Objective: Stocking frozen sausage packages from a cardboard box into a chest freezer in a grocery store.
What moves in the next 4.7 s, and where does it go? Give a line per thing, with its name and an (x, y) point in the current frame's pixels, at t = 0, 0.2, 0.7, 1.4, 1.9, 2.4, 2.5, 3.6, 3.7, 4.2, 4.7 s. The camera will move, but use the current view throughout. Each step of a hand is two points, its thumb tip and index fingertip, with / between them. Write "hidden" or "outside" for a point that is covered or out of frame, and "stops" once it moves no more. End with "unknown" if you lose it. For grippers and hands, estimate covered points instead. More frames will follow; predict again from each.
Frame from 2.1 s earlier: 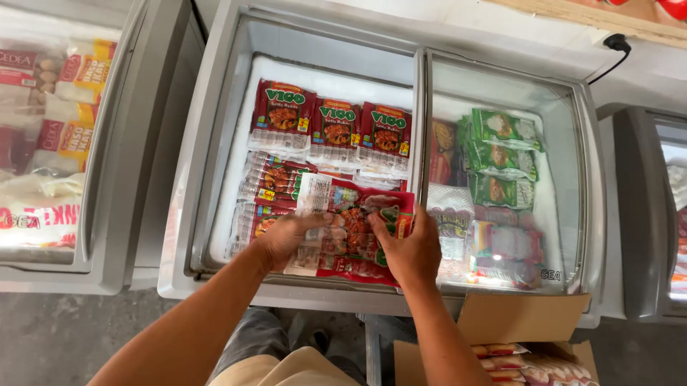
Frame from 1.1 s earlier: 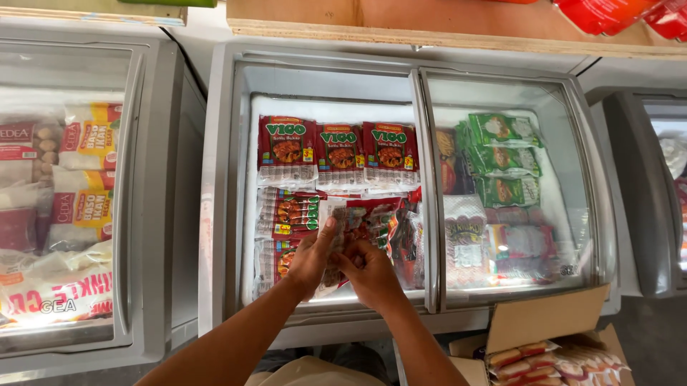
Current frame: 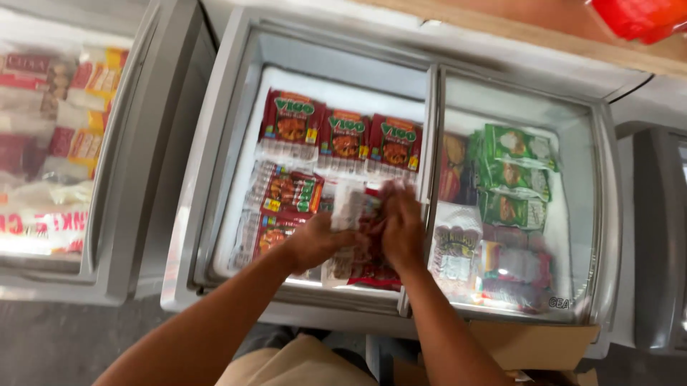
red Vigo sausage pack: (367, 236) (375, 246) (381, 213) (359, 220) (376, 223) (355, 223) (355, 225) (334, 213) stops
small pink cloth: (391, 193) (373, 196) hidden hidden hidden hidden hidden (385, 182) stops
left hand: (360, 239)/(356, 232) (360, 247)/(369, 229) (342, 213)/(361, 213) (319, 190)/(300, 178) (350, 203)/(360, 215) (345, 226)/(337, 228) (349, 229)/(343, 230) (359, 232)/(355, 212) (355, 234)/(348, 216) (350, 235)/(352, 220) (352, 250)/(366, 241)
right hand: (391, 203)/(388, 187) (372, 227)/(362, 205) (396, 206)/(391, 196) (362, 231)/(370, 229) (392, 208)/(383, 209) (398, 195)/(372, 168) (398, 187)/(370, 162) (383, 177)/(368, 160) stops

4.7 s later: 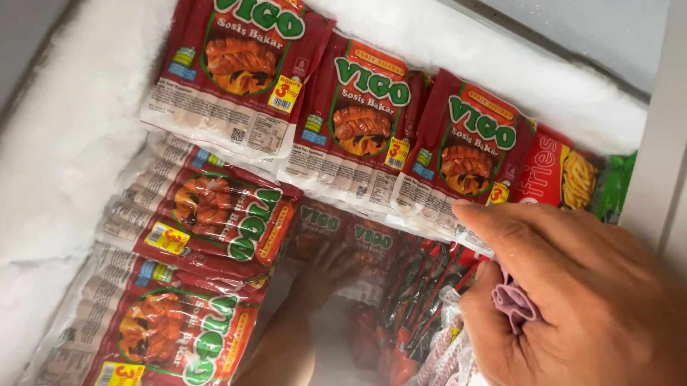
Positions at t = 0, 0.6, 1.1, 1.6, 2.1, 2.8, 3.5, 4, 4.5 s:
small pink cloth: (513, 302) (513, 297) outside hidden hidden hidden hidden hidden outside
left hand: (335, 282)/(360, 272) (342, 261)/(363, 254) outside/(324, 383) outside outside unknown
right hand: (489, 265)/(473, 202) (487, 250)/(476, 190) (510, 310)/outside outside outside unknown

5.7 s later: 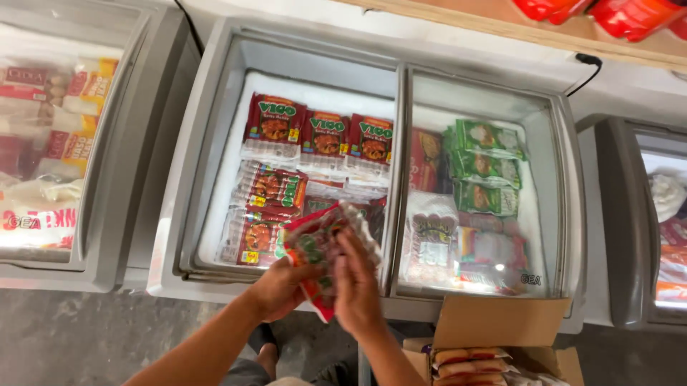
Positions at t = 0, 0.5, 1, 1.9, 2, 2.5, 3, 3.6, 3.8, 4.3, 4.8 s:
red Vigo sausage pack: (333, 257) (309, 249) (296, 244) (348, 233) (362, 227) (417, 229) (427, 200) stops
left hand: (317, 269)/(330, 253) (295, 252)/(307, 247) (280, 256)/(275, 252) (317, 204)/(338, 205) (331, 198)/(356, 197) (400, 202)/(410, 205) (459, 215)/(454, 213) (445, 210)/(448, 180) (439, 181)/(433, 146) (456, 164)/(450, 153) (426, 134)/(422, 134)
right hand: (351, 253)/(359, 229) (353, 201)/(367, 183) (285, 201)/(295, 173) (397, 207)/(372, 202) (406, 207)/(381, 203) (450, 235)/(428, 227) (450, 220)/(433, 211) (443, 214)/(431, 202) (449, 208)/(431, 198) (448, 207)/(431, 196) (449, 208)/(436, 199)

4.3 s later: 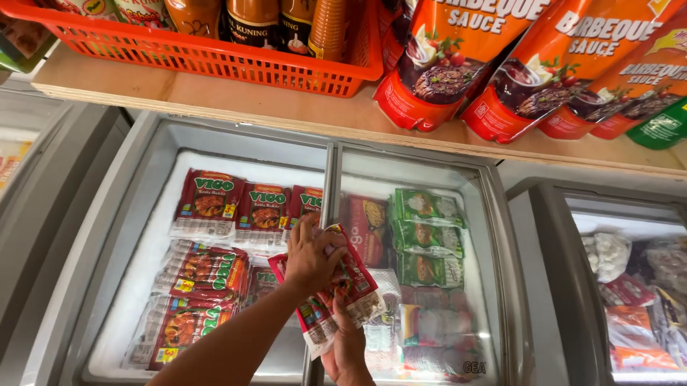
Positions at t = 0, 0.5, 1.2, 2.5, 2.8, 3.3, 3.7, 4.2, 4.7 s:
red Vigo sausage pack: (327, 287) (332, 286) (323, 283) (306, 280) (304, 276) (284, 290) (260, 299) (234, 277) (230, 297)
small pink cloth: hidden hidden hidden (276, 251) (321, 278) (309, 261) (303, 253) (291, 287) (241, 299)
left hand: (345, 250)/(338, 239) (325, 218)/(326, 217) (287, 233)/(278, 222) (292, 246)/(289, 262) (321, 291)/(312, 258) (312, 271)/(301, 241) (310, 267)/(304, 258) (286, 295)/(270, 253) (251, 299)/(246, 286)
right hand: (341, 298)/(333, 284) (344, 298)/(340, 286) (337, 293)/(334, 280) (326, 296)/(327, 282) (326, 295)/(324, 279) (336, 287)/(324, 281) (321, 282)/(305, 284) (296, 284)/(309, 267) (294, 281)/(293, 280)

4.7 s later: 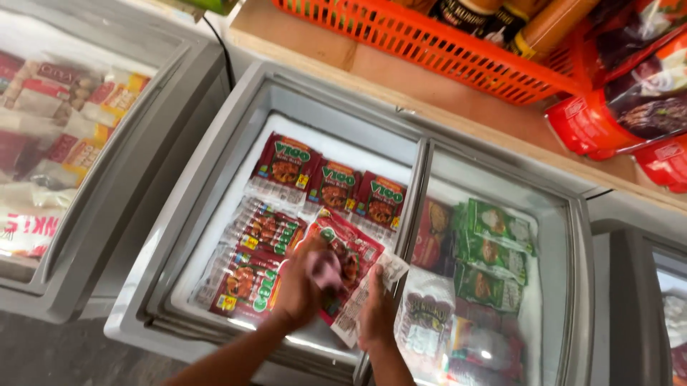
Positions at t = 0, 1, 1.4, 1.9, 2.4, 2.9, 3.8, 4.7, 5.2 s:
red Vigo sausage pack: (349, 273) (295, 261) (317, 276) (322, 274) (313, 274) (309, 267) (315, 262) stops
small pink cloth: (324, 270) hidden hidden hidden hidden hidden hidden hidden outside
left hand: (334, 273)/(330, 259) (275, 252)/(278, 255) (300, 261)/(298, 269) (295, 265)/(307, 253) (294, 269)/(306, 252) (295, 271)/(307, 251) (297, 273)/(305, 267) (327, 327)/(329, 311) outside
right hand: (384, 269)/(369, 264) (323, 276)/(324, 278) (349, 259)/(345, 268) (349, 263)/(340, 296) (332, 264)/(327, 275) (325, 262)/(330, 264) (320, 273)/(313, 283) unknown

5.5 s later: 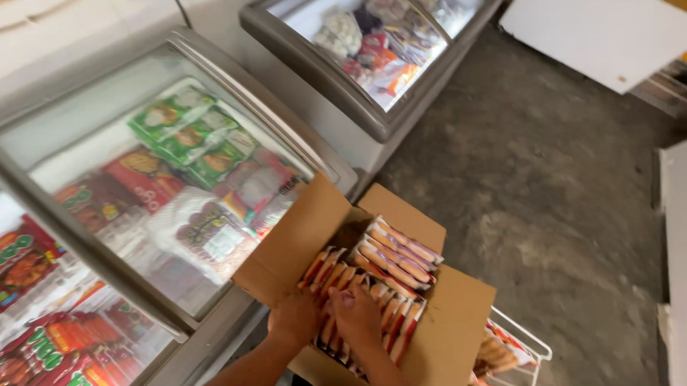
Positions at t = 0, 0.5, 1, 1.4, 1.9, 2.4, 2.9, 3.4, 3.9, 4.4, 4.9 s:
red Vigo sausage pack: hidden (336, 262) (336, 262) (336, 262) (323, 280) (287, 271) (129, 362) outside outside outside outside
small pink cloth: (346, 299) (344, 303) (343, 301) (356, 295) hidden hidden hidden outside (67, 383) hidden hidden
left hand: (324, 310)/(315, 296) (325, 298)/(311, 294) (318, 289)/(314, 289) (317, 305)/(309, 307) (314, 310)/(308, 318) (302, 288)/(291, 282) (103, 345)/(137, 319) outside outside outside outside
right hand: (331, 292)/(341, 301) (338, 299)/(341, 302) (338, 296)/(336, 303) (350, 288)/(344, 290) (342, 280)/(339, 272) (293, 275)/(295, 275) (205, 290)/(219, 297) outside/(39, 382) outside outside outside

